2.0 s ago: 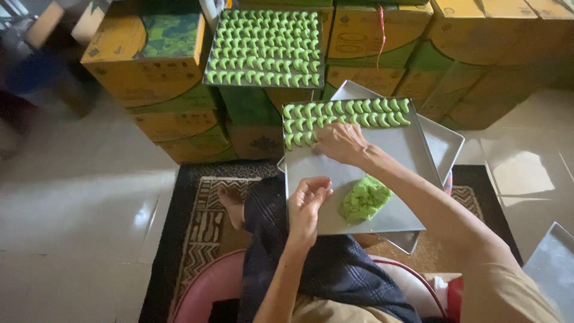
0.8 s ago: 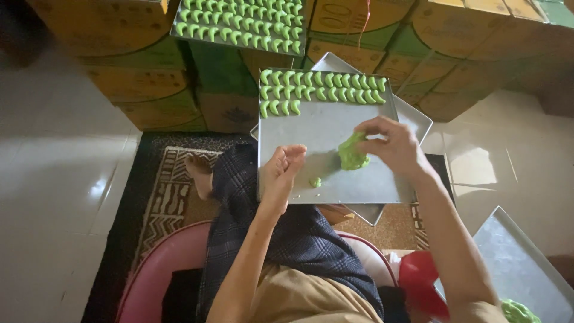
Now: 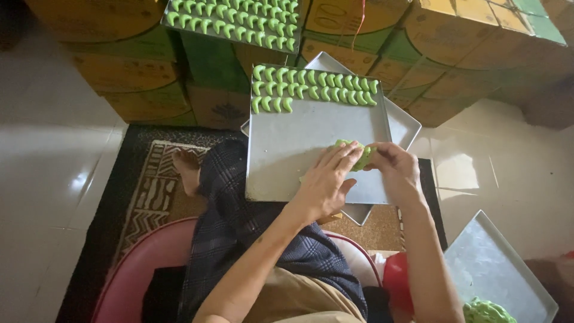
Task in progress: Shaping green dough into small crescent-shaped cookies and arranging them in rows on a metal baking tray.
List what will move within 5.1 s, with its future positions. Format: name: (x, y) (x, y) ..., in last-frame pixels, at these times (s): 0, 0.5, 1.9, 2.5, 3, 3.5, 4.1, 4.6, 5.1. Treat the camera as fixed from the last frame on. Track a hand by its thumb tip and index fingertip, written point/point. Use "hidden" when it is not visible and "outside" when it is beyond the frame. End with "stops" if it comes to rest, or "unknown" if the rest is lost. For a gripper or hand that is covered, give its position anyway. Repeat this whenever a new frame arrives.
small green dough crescent: hidden (390, 152) (318, 153) (305, 151) (320, 152) (328, 157) hidden hidden hidden
left hand: (355, 180)/(361, 149) (360, 169)/(366, 147) (316, 148)/(319, 140) (302, 147)/(307, 137) (322, 155)/(326, 146) (323, 149)/(340, 153) (284, 122)/(317, 115) (290, 128)/(327, 117) (270, 122)/(304, 108)
right hand: (370, 154)/(366, 146) (397, 152)/(394, 146) (351, 157)/(353, 146) (322, 171)/(318, 167) (352, 153)/(352, 143) (326, 160)/(326, 147) (301, 204)/(297, 164) (302, 208)/(299, 154) (310, 221)/(301, 169)

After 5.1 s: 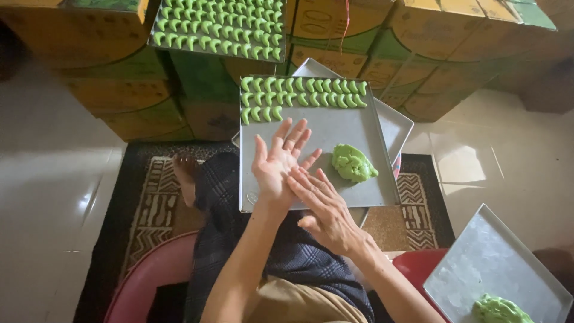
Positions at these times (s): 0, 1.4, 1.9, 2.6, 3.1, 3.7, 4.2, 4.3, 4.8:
small green dough crescent: hidden hidden (297, 184) (295, 161) (296, 125) (283, 116) stops
left hand: (255, 134)/(289, 118) (262, 139)/(295, 124) (272, 139)/(306, 125) (291, 153)/(299, 160) (269, 150)/(283, 145) (272, 164)/(280, 155) stops
right hand: (298, 232)/(288, 179) (302, 229)/(288, 182) (305, 183)/(300, 173) (301, 162)/(299, 154) (304, 124)/(304, 115) (289, 112)/(286, 104) (281, 121)/(284, 108) (283, 121)/(284, 109) (295, 106)/(289, 103)

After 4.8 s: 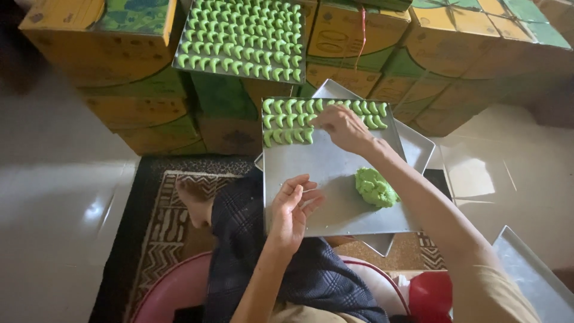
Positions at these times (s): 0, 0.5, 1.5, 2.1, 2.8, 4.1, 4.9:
green dough lump: (375, 188) (375, 188) (379, 187) (379, 188) (389, 192) stops
small green dough crescent: hidden hidden hidden hidden (404, 168) (317, 201) hidden
left hand: (299, 186)/(306, 176) (299, 186)/(305, 177) (346, 184)/(350, 175) (340, 189)/(343, 179) (349, 187)/(352, 175) (285, 166)/(316, 149) (283, 165)/(313, 146)
right hand: (317, 127)/(311, 123) (316, 126)/(308, 123) (383, 180)/(381, 174) (376, 176)/(377, 173) (405, 167)/(405, 160) (314, 226)/(315, 189) (327, 262)/(308, 204)

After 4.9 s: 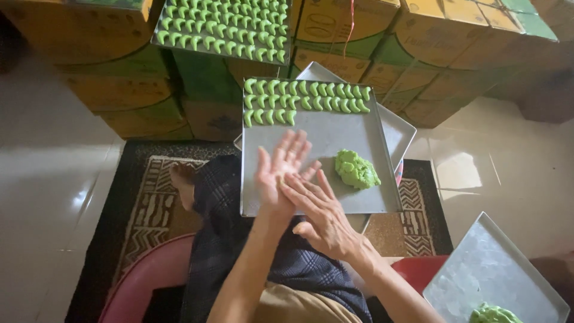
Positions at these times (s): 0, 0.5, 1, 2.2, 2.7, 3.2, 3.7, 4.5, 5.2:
small green dough crescent: hidden hidden hidden hidden (290, 191) (297, 185) (305, 172) (312, 129) (303, 116)
left hand: (258, 146)/(291, 129) (259, 149)/(297, 129) (258, 149)/(292, 129) (245, 144)/(276, 124) (264, 150)/(297, 135) (273, 147)/(301, 135) (295, 169)/(301, 165) (282, 169)/(285, 157) (285, 172)/(290, 162)
right hand: (295, 240)/(282, 185) (295, 230)/(285, 178) (293, 236)/(282, 185) (297, 245)/(283, 195) (299, 218)/(284, 176) (302, 187)/(300, 175) (306, 178)/(312, 157) (320, 129)/(318, 122) (305, 115)/(300, 110)

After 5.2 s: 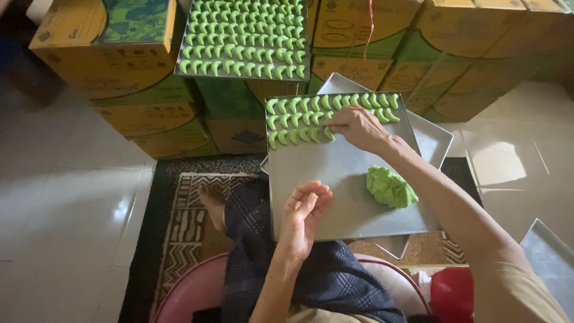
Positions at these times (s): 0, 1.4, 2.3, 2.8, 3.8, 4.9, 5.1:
green dough lump: (390, 188) (383, 194) (348, 215) (346, 210) (351, 207) (349, 221) (349, 221)
left hand: (315, 194)/(319, 183) (311, 189)/(315, 177) (322, 191)/(322, 176) (330, 195)/(330, 173) (337, 183)/(341, 162) (342, 185)/(343, 179) (347, 191)/(339, 171)
right hand: (330, 129)/(325, 124) (374, 201)/(374, 173) (359, 190)/(351, 180) (344, 211)/(341, 187) (349, 184)/(346, 182) stops

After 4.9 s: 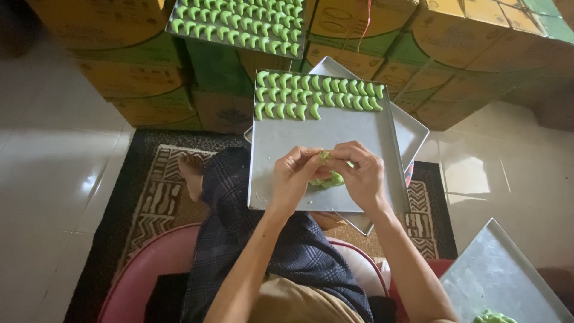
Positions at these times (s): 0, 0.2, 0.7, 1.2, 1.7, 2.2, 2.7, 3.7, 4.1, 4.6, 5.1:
small green dough piece: (324, 156) (324, 156) (320, 160) (321, 159) (317, 160) (315, 158) (315, 166) (319, 160) (320, 161) (321, 155) hidden
left hand: (324, 158)/(325, 153) (328, 164)/(323, 144) (314, 151)/(328, 150) (327, 165)/(330, 159) (315, 159)/(319, 152) (318, 162)/(323, 156) (322, 167)/(329, 155) (312, 156)/(318, 157) (317, 159)/(328, 160) (303, 139)/(330, 140) (269, 125)/(307, 111)
right hand: (328, 161)/(329, 155) (328, 160)/(330, 157) (320, 162)/(320, 150) (323, 158)/(321, 156) (332, 165)/(330, 165) (334, 160)/(329, 160) (321, 167)/(318, 159) (336, 157)/(333, 153) (324, 161)/(321, 154) (328, 153)/(321, 147) (304, 202)/(288, 160)

